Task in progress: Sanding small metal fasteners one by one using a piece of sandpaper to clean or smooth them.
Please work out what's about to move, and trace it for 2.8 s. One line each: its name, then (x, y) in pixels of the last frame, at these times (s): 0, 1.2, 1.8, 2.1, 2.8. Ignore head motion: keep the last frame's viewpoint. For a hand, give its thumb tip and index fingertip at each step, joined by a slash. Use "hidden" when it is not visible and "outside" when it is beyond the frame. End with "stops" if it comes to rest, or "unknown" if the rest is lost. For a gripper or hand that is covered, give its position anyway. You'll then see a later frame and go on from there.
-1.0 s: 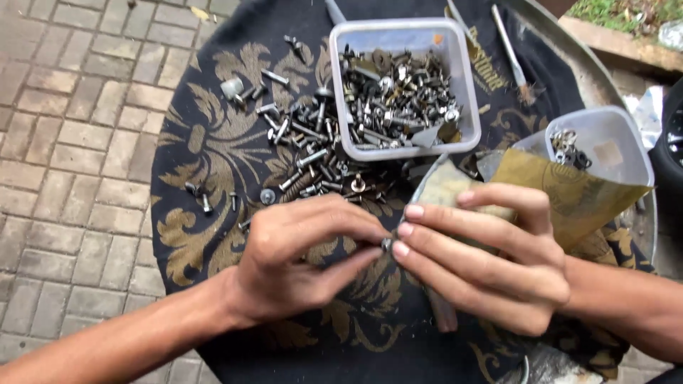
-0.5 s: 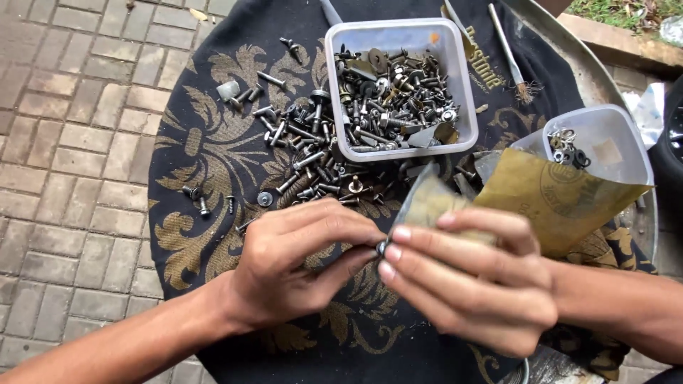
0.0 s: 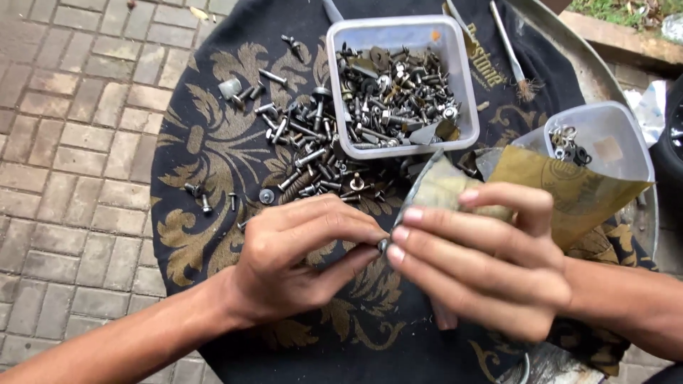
right hand: (428, 306)/(391, 255) (429, 312)/(386, 264) (420, 302)/(387, 258) (403, 275)/(383, 273) (438, 341)/(389, 278)

